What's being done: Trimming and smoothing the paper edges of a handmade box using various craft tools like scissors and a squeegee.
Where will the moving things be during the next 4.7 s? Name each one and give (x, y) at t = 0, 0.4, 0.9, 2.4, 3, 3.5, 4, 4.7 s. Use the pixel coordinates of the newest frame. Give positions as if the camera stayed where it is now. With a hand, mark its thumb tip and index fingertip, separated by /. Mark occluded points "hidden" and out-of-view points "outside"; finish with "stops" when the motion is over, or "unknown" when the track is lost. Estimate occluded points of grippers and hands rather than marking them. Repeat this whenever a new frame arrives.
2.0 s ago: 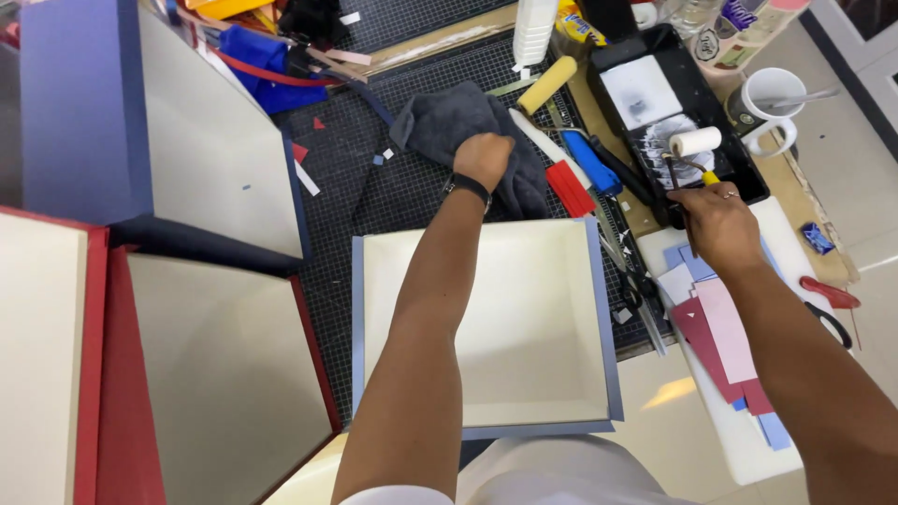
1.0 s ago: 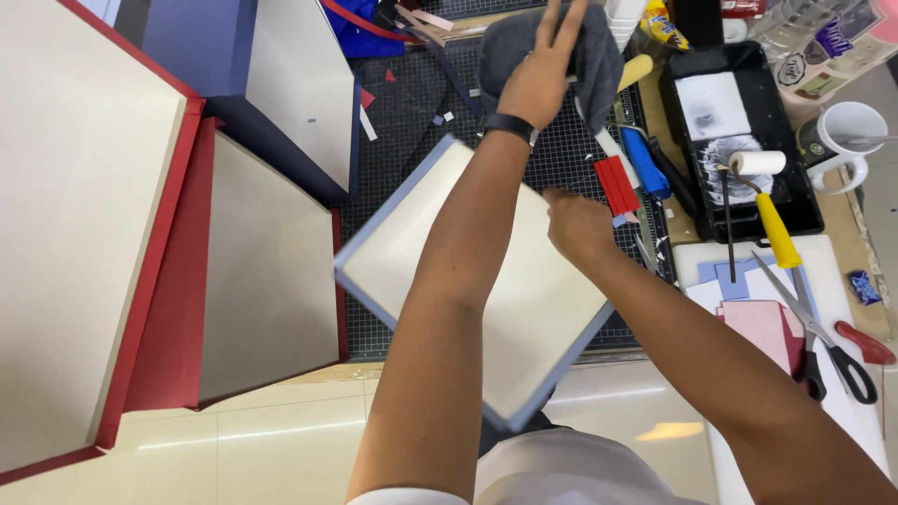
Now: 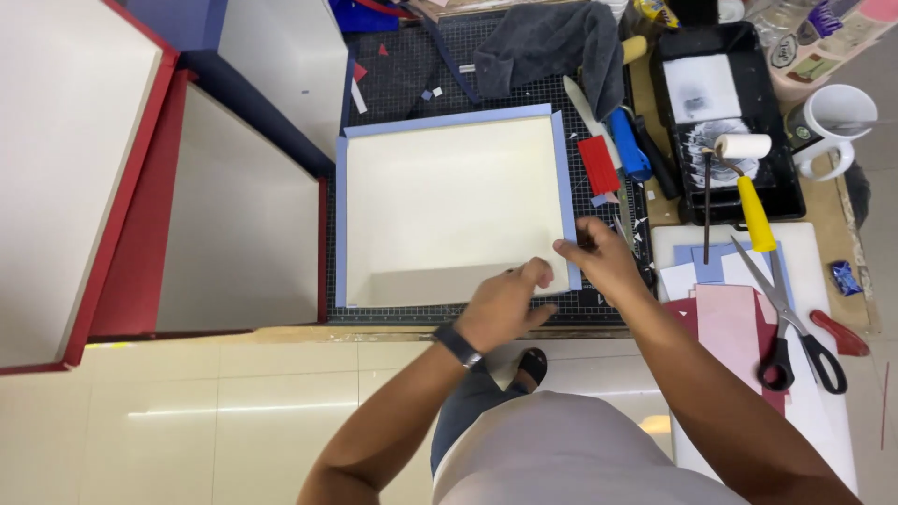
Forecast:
white bone folder: (586, 112) (586, 112) (586, 112) (579, 106) (586, 76) (577, 134) (583, 221) (582, 279)
left hand: (545, 307)/(544, 281) (566, 294)/(551, 269) (559, 303)/(557, 303) (603, 195)/(532, 149) (563, 190)/(532, 165) (562, 187)/(549, 184) (555, 194)/(550, 185) (571, 225)/(539, 189)
right hand: (559, 240)/(567, 230) (562, 245)/(569, 239) (561, 248)/(570, 241) (590, 138)/(592, 125) (595, 104)/(596, 97) (598, 156)/(587, 131) (604, 243)/(595, 219) (607, 298)/(595, 274)

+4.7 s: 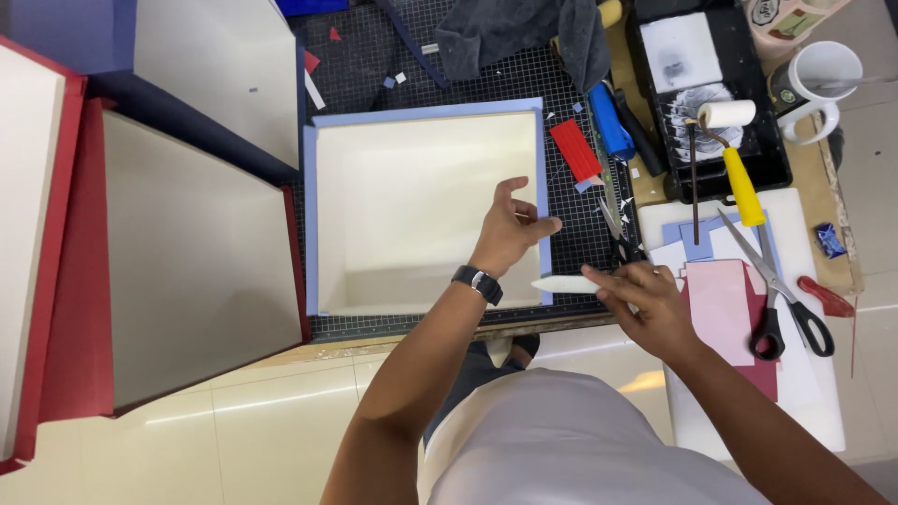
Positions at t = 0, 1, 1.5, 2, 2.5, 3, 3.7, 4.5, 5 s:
light blue box with white interior: (428, 213) (430, 218) (428, 211) (429, 208) (426, 218) (424, 217) (425, 212) (379, 147) (378, 191)
white bone folder: (577, 285) (638, 317) (612, 341) (621, 340) (632, 305) (638, 299) (609, 222) (644, 242) (677, 400)
small black-handled scissors: (619, 236) (619, 236) (619, 236) (619, 236) (619, 236) (619, 236) (619, 236) (619, 236) (631, 249)
left hand: (559, 223)/(522, 185) (441, 375)/(450, 366) (551, 274)/(539, 278) (549, 262)/(545, 268) (561, 226)/(557, 235) (557, 222)/(551, 228) (559, 190)/(544, 201) (376, 166)/(393, 155) (446, 214)/(430, 204)
right hand: (602, 294)/(588, 272) (630, 295)/(629, 263) (607, 307)/(597, 283) (613, 315)/(607, 288) (614, 306)/(601, 286) (621, 302)/(619, 272) (603, 261)/(611, 237) (620, 245)/(622, 234) (620, 257)/(641, 256)

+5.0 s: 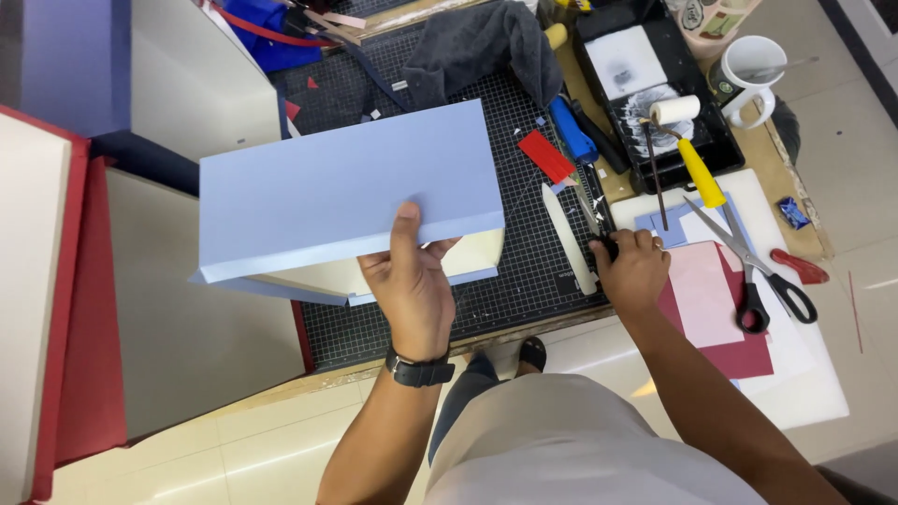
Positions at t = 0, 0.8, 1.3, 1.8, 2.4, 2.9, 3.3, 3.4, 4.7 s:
light blue box with white interior: (351, 203) (378, 207) (393, 228) (396, 239) (398, 249) (397, 254) (397, 257) (391, 250) (372, 209)
small black-handled scissors: (599, 233) (593, 223) (580, 326) (589, 348) (601, 362) (612, 377) (634, 386) (680, 371) (615, 295)
left hand: (408, 209)/(395, 205) (493, 187)/(479, 166) (520, 226)/(512, 202) (525, 238)/(514, 217) (531, 250)/(519, 226) (533, 261)/(523, 237) (531, 263)/(523, 242) (521, 248)/(506, 225) (508, 212)/(462, 177)
right hand: (595, 245)/(614, 241) (610, 239)/(621, 227) (577, 351)/(570, 348) (585, 357)/(581, 358) (584, 363)/(585, 368) (591, 362)/(599, 383) (599, 364)/(607, 380) (610, 331)/(611, 339) (576, 175)/(534, 152)

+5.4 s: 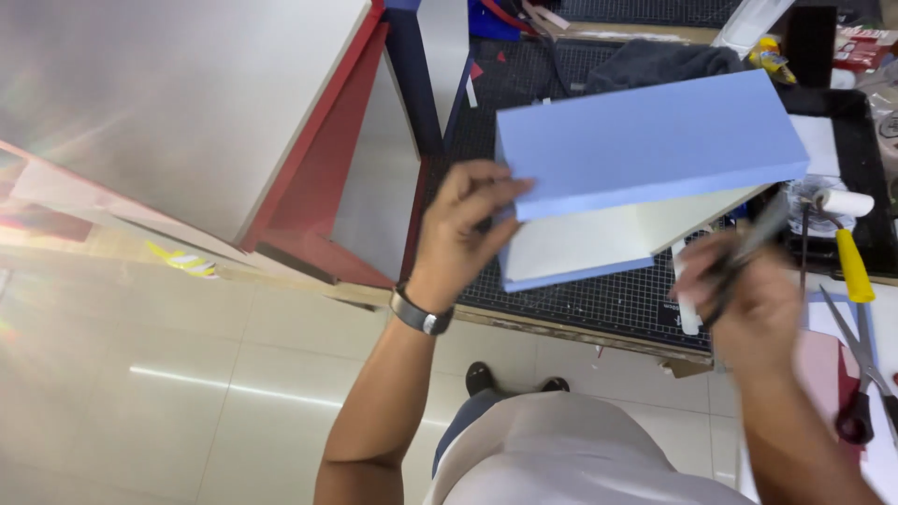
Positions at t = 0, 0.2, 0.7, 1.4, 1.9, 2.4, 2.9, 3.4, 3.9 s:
light blue box with white interior: (638, 168) (640, 170) (638, 173) (635, 170) (637, 170) (640, 175) (648, 176) (607, 183) (567, 243)
small black-handled scissors: (741, 255) (572, 308) (549, 298) (548, 294) (564, 298) (623, 215) (701, 220) (745, 283) (732, 250)
left hand: (520, 214)/(527, 184) (534, 230)/(537, 197) (533, 237)/(537, 203) (532, 234)/(538, 203) (530, 236)/(538, 210) (513, 218)/(529, 219) (549, 232)/(506, 174) (574, 56)/(591, 18) (644, 168)/(647, 154)
right hand: (727, 260)/(702, 270) (569, 350)/(562, 344) (547, 330)/(538, 347) (549, 327)/(544, 351) (566, 333)/(572, 351) (596, 240)/(606, 251) (643, 244)/(648, 249) (728, 297)/(753, 298) (716, 287)/(721, 277)

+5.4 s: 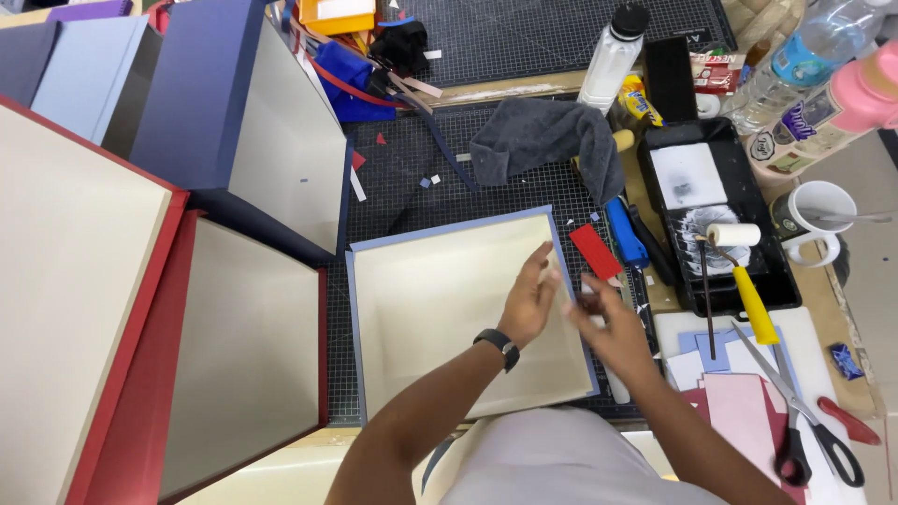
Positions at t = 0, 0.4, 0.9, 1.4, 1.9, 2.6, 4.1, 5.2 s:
glue roller with yellow handle: (739, 274) (739, 274) (737, 272) (737, 240) (702, 181) (769, 269) (587, 281) (582, 243)
left hand: (554, 268)/(549, 243) (580, 278)/(571, 230) (581, 276)/(593, 261) (578, 268)/(590, 253) (580, 269)/(591, 252) (580, 268)/(592, 255) (554, 161)/(557, 179) (530, 142)/(550, 172)
right hand: (568, 308)/(580, 276) (573, 306)/(572, 298) (734, 295)/(762, 277) (744, 253)/(751, 237) (712, 196)/(712, 178) (785, 271)/(783, 262) (596, 312)/(593, 284) (588, 261)/(580, 234)

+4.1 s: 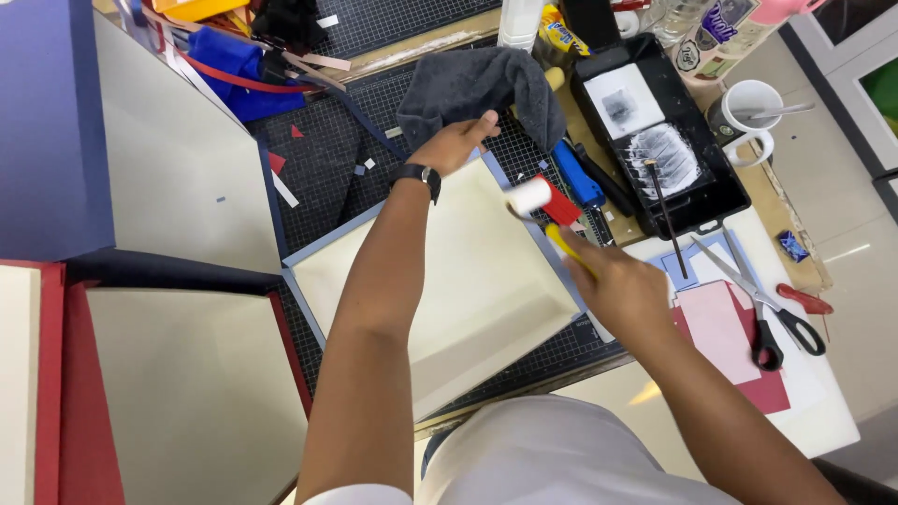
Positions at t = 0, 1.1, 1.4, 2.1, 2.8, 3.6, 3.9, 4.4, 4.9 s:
light blue box with white interior: (442, 288) (433, 293) (433, 289) (434, 290) (429, 288) (428, 298) (427, 300) stops
glue roller with yellow handle: (553, 231) (525, 184) (519, 174) (514, 162) (520, 191) (637, 333) (611, 322) (647, 352) (670, 351)
left hand: (492, 113)/(497, 133) (460, 99)/(488, 126) (459, 96)/(483, 123) (457, 97)/(477, 126) (455, 95)/(483, 122) (501, 104)/(518, 106) (587, 218)/(584, 194) (589, 219)/(584, 195) (595, 215)/(587, 193)
right hand: (571, 263)/(561, 235) (552, 214)/(537, 187) (546, 201)/(537, 180) (537, 190)/(530, 170) (542, 225)/(534, 193) (664, 377)/(647, 332) (630, 356)/(621, 320) (668, 383)/(650, 344) (693, 391)/(680, 351)

